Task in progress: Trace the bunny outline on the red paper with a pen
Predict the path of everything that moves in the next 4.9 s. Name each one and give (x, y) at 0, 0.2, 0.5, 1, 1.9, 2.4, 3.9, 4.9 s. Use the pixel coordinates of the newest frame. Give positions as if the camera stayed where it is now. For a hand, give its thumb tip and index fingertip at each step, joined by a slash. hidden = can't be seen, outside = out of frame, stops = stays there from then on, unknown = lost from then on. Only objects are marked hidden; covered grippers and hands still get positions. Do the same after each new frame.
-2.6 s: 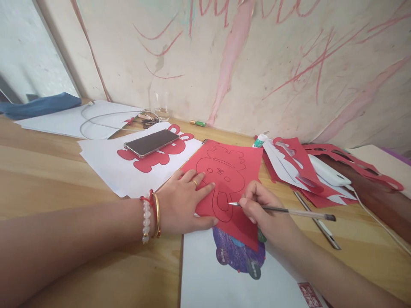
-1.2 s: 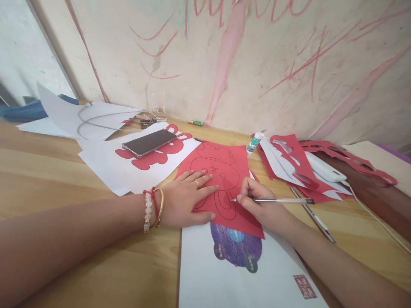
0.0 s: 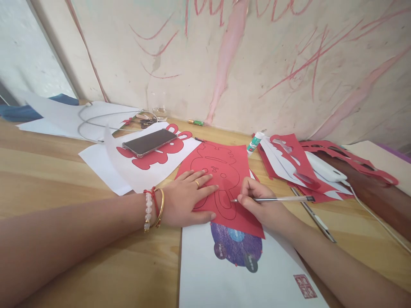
clear ballpoint pen with black end: (273, 199) (273, 199) (273, 200) (276, 197) (278, 194) (289, 204) (283, 210) (282, 208)
left hand: (216, 216)/(217, 188) (216, 216)/(217, 188) (216, 216)/(217, 188) (214, 215)/(217, 187) (213, 223)/(222, 195) stops
right hand: (238, 197)/(249, 200) (238, 199)/(248, 201) (238, 198)/(250, 201) (241, 195)/(252, 198) (242, 191)/(253, 194) (250, 195)/(263, 201) (245, 202)/(257, 208) (244, 199)/(255, 205)

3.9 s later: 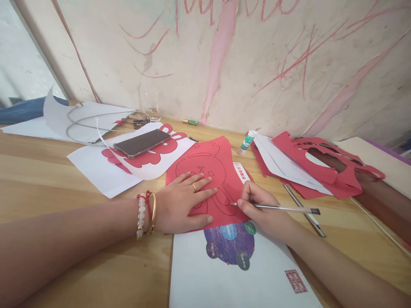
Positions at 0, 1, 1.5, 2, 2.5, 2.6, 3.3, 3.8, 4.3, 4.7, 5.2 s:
red paper with bunny outline: (204, 177) (204, 177) (204, 177) (204, 177) (204, 175) (203, 175) (199, 203) (189, 212) (189, 228) (183, 225) (184, 227)
clear ballpoint pen with black end: (275, 207) (274, 206) (275, 207) (275, 208) (285, 200) (276, 202) (279, 187) (281, 192) (268, 186) (275, 187) (272, 196)
right hand: (238, 201)/(249, 206) (237, 198)/(248, 203) (238, 199)/(249, 204) (238, 201)/(249, 206) (246, 189)/(259, 201) (241, 192)/(255, 204) (246, 181)/(259, 190) (245, 184)/(260, 195) (235, 180)/(249, 188) (240, 182)/(252, 188) (239, 189)/(251, 195)

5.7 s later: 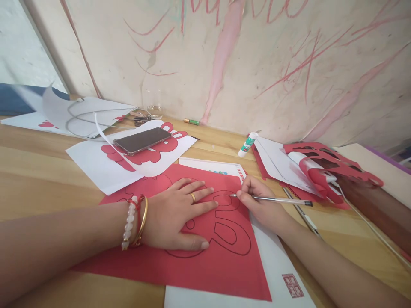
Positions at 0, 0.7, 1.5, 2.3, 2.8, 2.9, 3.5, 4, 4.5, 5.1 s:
clear ballpoint pen with black end: (271, 198) (271, 199) (271, 200) (272, 200) (274, 200) (273, 200) (274, 200) (276, 199) (281, 195) (283, 193)
right hand: (238, 191)/(248, 197) (238, 193)/(247, 198) (239, 193)/(247, 198) (239, 195)/(249, 198) (240, 197)/(248, 199) (240, 197)/(249, 199) (240, 197)/(250, 200) (243, 194)/(253, 198) (246, 186)/(256, 193) (250, 183)/(260, 191)

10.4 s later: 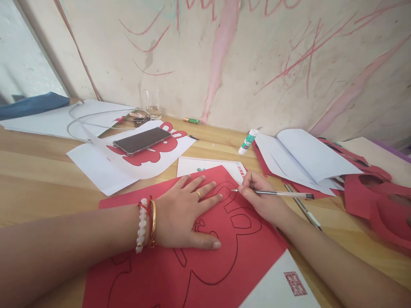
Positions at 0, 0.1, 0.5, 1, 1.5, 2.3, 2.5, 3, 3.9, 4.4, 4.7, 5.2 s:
red paper with bunny outline: (183, 246) (183, 246) (183, 246) (183, 246) (183, 246) (183, 246) (183, 246) (183, 246) (182, 246) (181, 248) (181, 248) (193, 257)
clear ballpoint pen with black end: (272, 193) (272, 192) (271, 194) (272, 195) (272, 194) (272, 194) (272, 195) (272, 195) (294, 188) (283, 192) (282, 192) (280, 187)
right hand: (240, 187)/(249, 191) (240, 187)/(249, 191) (239, 189)/(248, 193) (239, 190)/(248, 193) (239, 189)/(248, 193) (240, 190)/(248, 194) (240, 190)/(249, 194) (240, 191)/(248, 194) (256, 180)/(272, 192) (248, 185)/(264, 198) (247, 186)/(265, 200) (244, 180)/(258, 189)

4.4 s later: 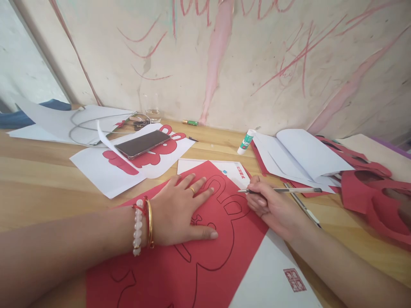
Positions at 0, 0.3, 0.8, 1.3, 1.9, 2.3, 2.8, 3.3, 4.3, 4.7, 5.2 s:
red paper with bunny outline: (182, 247) (182, 247) (194, 256) (216, 263) stops
clear ballpoint pen with black end: (280, 190) (279, 191) (277, 186) (275, 192) (265, 196) (263, 196) (265, 198) stops
left hand: (220, 236)/(213, 189) (219, 236)/(213, 189) (219, 243)/(211, 197) (221, 261)/(211, 203) (221, 265)/(222, 204) (220, 265)/(220, 207) (220, 265)/(225, 211) (217, 269)/(226, 212) stops
right hand: (246, 184)/(262, 197) (245, 185)/(263, 198) (243, 180)/(257, 188) (238, 187)/(251, 195) (231, 190)/(242, 194) (231, 190)/(241, 195) (231, 192)/(241, 196) (231, 194)/(240, 197) stops

